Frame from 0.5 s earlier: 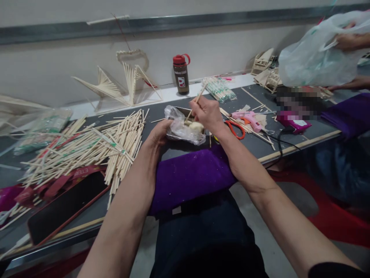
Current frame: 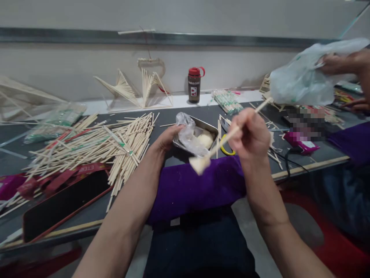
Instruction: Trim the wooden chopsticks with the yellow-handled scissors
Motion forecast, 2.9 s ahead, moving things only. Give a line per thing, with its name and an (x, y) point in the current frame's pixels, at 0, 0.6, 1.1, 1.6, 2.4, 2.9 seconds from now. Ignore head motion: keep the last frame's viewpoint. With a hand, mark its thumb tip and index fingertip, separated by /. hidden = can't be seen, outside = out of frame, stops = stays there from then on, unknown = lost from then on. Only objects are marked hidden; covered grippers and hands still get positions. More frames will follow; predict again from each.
wooden chopstick: (237, 130) (248, 141) (214, 124) (213, 124) (217, 125) (219, 125)
right hand: (245, 111)/(238, 123) (262, 132)/(244, 148) (206, 125)/(204, 131) (204, 125)/(201, 132) (208, 126)/(205, 131) (211, 125)/(208, 131)

